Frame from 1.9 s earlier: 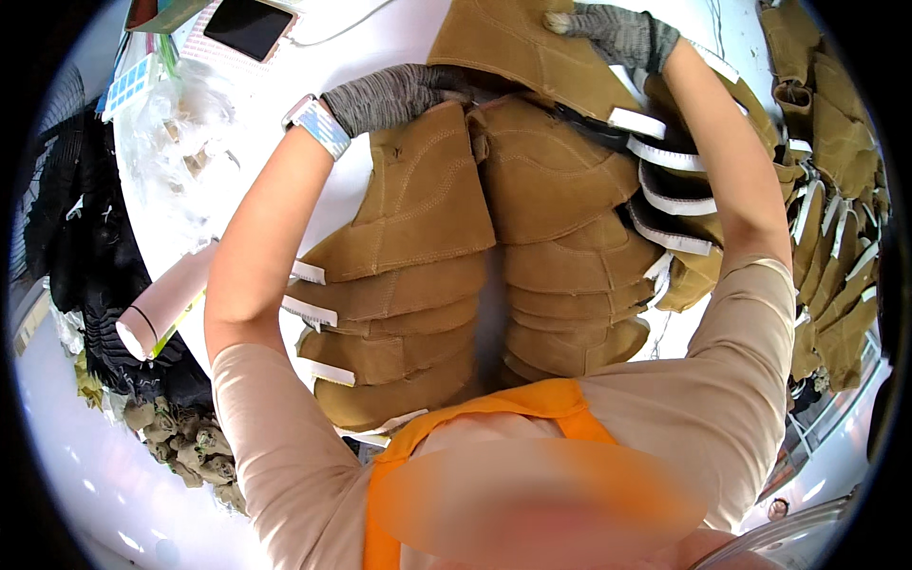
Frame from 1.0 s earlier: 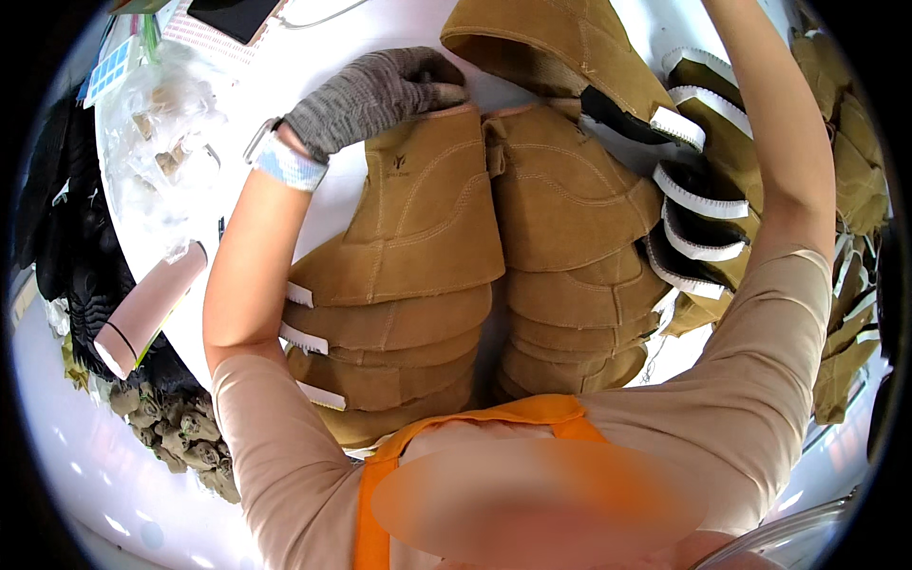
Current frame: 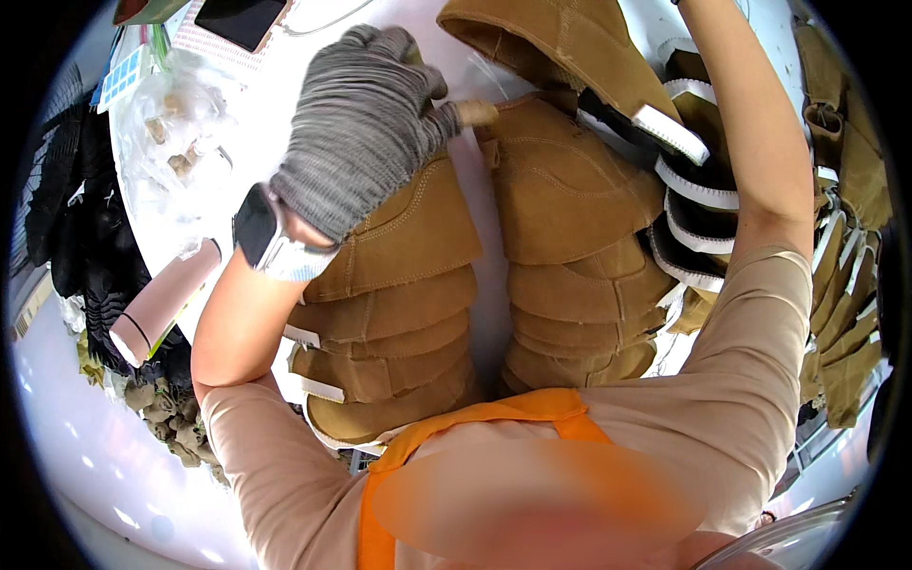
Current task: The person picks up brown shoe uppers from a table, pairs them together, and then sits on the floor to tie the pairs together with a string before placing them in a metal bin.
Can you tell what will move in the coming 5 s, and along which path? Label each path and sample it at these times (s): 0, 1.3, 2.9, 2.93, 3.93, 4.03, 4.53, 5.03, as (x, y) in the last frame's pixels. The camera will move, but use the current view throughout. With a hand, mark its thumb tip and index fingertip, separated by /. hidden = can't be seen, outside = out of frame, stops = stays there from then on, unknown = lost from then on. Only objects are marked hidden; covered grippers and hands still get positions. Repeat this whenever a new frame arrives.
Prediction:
brown shoe upper: (567, 43) (546, 56) (555, 176) (557, 174) (558, 180) (559, 181) (582, 174) (590, 138)
stack of brown shoe uppers: (577, 256) (577, 256) (577, 256) (577, 256) (577, 256) (575, 311) (572, 344) (580, 329)
left hand: (462, 118)/(425, 91) (502, 176)/(501, 113) (480, 57)/(492, 53) (482, 61)/(496, 58) (518, 93)/(548, 73) (510, 120)/(523, 77) (511, 205)/(515, 91) (352, 200)/(407, 109)
right hand: outside outside (607, 210)/(583, 144) (607, 212)/(583, 145) (556, 173)/(554, 86) (563, 198)/(563, 116) (636, 158)/(602, 108) (648, 209)/(588, 115)

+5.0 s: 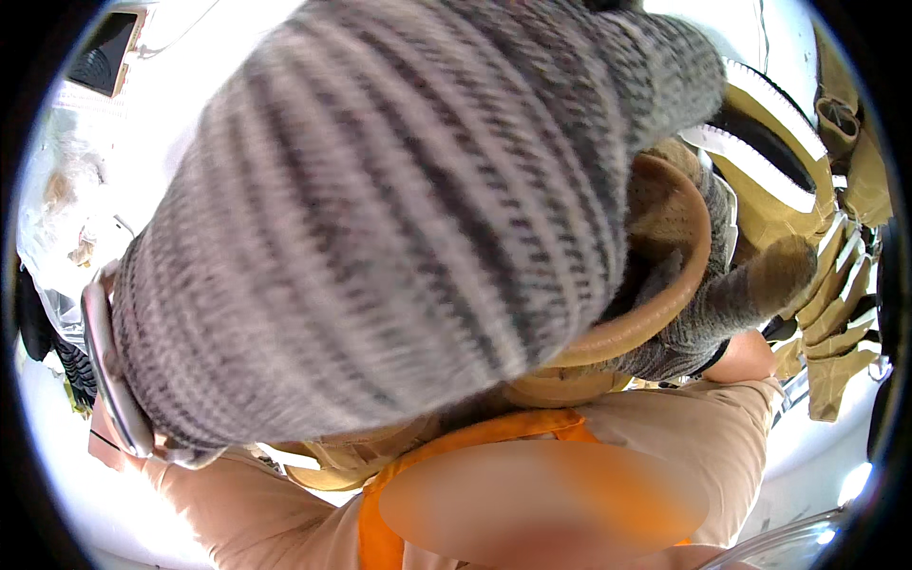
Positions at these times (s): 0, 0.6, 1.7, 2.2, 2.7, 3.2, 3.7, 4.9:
brown shoe upper: (641, 306) (581, 301) (546, 263) (531, 255) (533, 244) (522, 235) (544, 285) (528, 356)
stack of brown shoe uppers: (356, 453) (356, 453) (356, 453) (356, 453) (319, 514) (254, 456) (349, 410) (365, 409)
stack of brown shoe uppers: (563, 385) (552, 368) (562, 339) (556, 329) (548, 321) (550, 308) (558, 325) (545, 356)
left hand: (244, 400)/(243, 305) (461, 255)/(539, 170) (392, 84)/(437, 48) (239, 27)/(252, 14) (352, 291)/(309, 275) (299, 214)/(301, 180) (333, 130)/(336, 113) (383, 108)/(385, 76)
right hand: (682, 356)/(617, 170) (598, 342)/(629, 134) (466, 113)/(497, 66) (433, 86)/(448, 60) (435, 87)/(437, 64) (441, 97)/(431, 62) (415, 75)/(416, 49) (416, 135)/(410, 116)

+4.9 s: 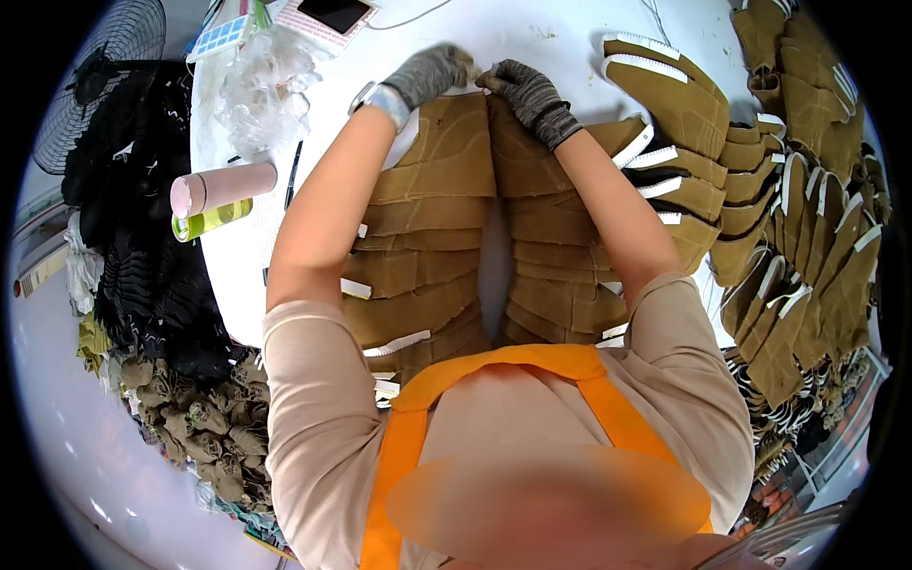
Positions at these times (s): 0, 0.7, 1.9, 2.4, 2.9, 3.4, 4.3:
brown shoe upper: (533, 157) (531, 144) (534, 133) stops
thin white string: hidden hidden hidden (475, 71) (489, 87) (482, 93) (473, 91)
left hand: (474, 70)/(474, 64) (480, 83)/(479, 83) (452, 76)/(458, 75) (454, 74)/(461, 73) (461, 73)/(468, 57) stops
right hand: (485, 80)/(483, 81) (472, 73)/(466, 71) (468, 68)/(468, 62) (472, 55)/(467, 53) (471, 76)/(459, 59) (471, 74)/(459, 58) (462, 67)/(455, 53)

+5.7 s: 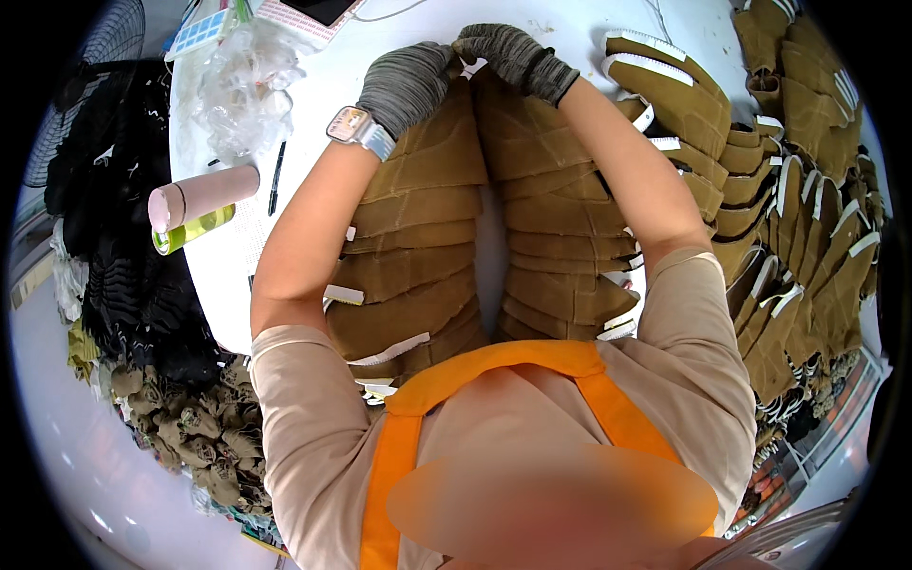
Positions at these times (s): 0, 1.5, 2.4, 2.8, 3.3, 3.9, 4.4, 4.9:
stack of brown shoe uppers: (413, 235) (415, 233) (422, 226) (422, 228) (428, 228) (431, 222) stops
thin white string: (472, 67) (482, 65) (509, 64) (505, 64) hidden hidden hidden hidden
left hand: (454, 70)/(449, 66) (461, 76)/(471, 76) (507, 56)/(502, 57) (497, 58)/(497, 58) (497, 42)/(488, 30) (506, 61)/(501, 57) (503, 58)/(499, 56) (496, 67)/(484, 33)
right hand: (458, 54)/(455, 53) (490, 54)/(484, 49) (529, 42)/(523, 47) (512, 57)/(508, 56) (505, 62)/(501, 54) (521, 50)/(518, 41) (496, 42)/(495, 29) (511, 63)/(515, 54)

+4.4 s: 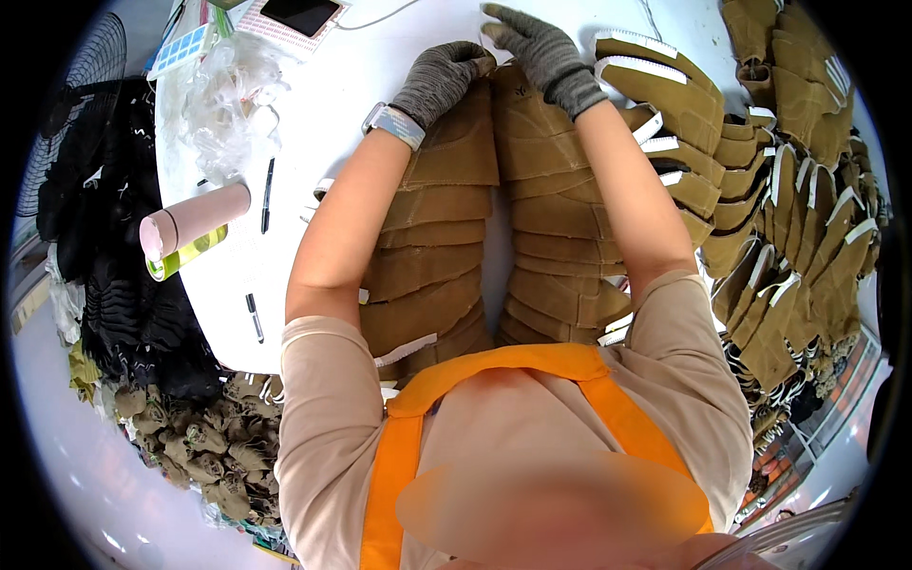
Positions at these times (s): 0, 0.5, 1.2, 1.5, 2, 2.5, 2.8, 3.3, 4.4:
stack of brown shoe uppers: (430, 235) (431, 236) (428, 241) (429, 242) (427, 239) (427, 237) (426, 234) (428, 239) outside
stack of brown shoe uppers: (559, 228) (559, 228) (559, 228) (559, 228) (559, 228) (559, 228) (559, 228) (564, 222) (541, 566)
left hand: (490, 63)/(485, 61) (484, 73)/(469, 38) (484, 77)/(454, 29) (491, 85)/(469, 71) (498, 81)/(480, 81) (489, 90)/(478, 82) (476, 82)/(472, 79) (485, 81)/(478, 80) (237, 408)/(289, 333)
right hand: (482, 48)/(480, 34) (499, 67)/(502, 58) (494, 70)/(489, 63) (494, 73)/(490, 66) (507, 70)/(498, 62) (494, 58)/(489, 49) (484, 49)/(483, 45) (494, 53)/(494, 44) outside

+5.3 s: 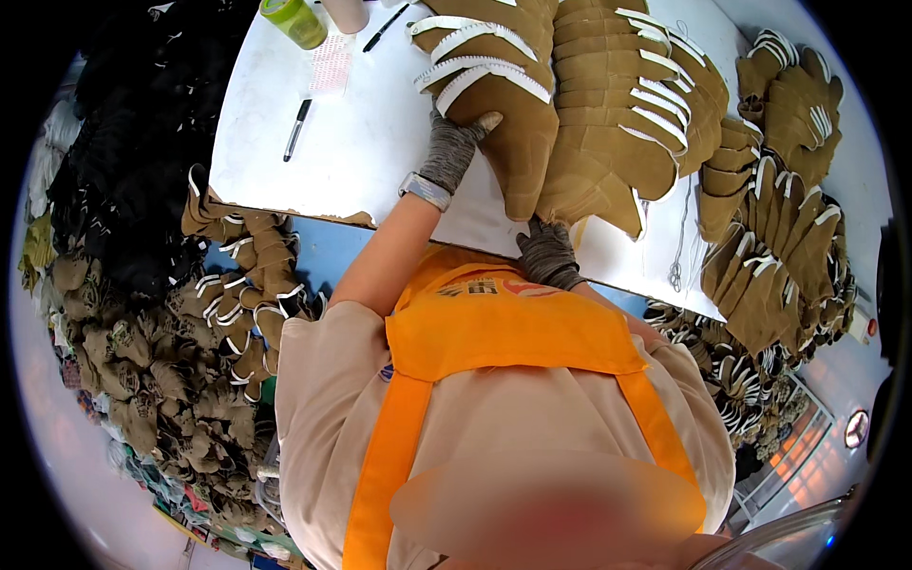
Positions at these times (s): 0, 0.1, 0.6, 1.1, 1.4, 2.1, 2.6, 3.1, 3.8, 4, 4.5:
stack of brown shoe uppers: (492, 78) (492, 81) (484, 87) (485, 89) (483, 86) (491, 74) (493, 59) (493, 58) (477, 65) (486, 62) (499, 58)
left hand: (498, 120)/(460, 88) (499, 124)/(460, 89) (444, 110)/(433, 107) (471, 95)/(466, 95) (476, 78)/(476, 86) (451, 92)/(460, 90) (454, 91)/(464, 88) (457, 93)/(467, 88) (455, 86)/(450, 92) (454, 72)/(452, 88) (415, 165)/(439, 165)
right hand: (525, 254)/(525, 241) (527, 254)/(526, 245) (523, 258)/(525, 250) (524, 259)/(526, 253) (532, 157)/(531, 149) (474, 92)/(483, 76) (474, 95)/(483, 79) (481, 96)/(487, 79) (523, 190)/(526, 176) (517, 247)/(516, 246) (498, 211)/(484, 194)

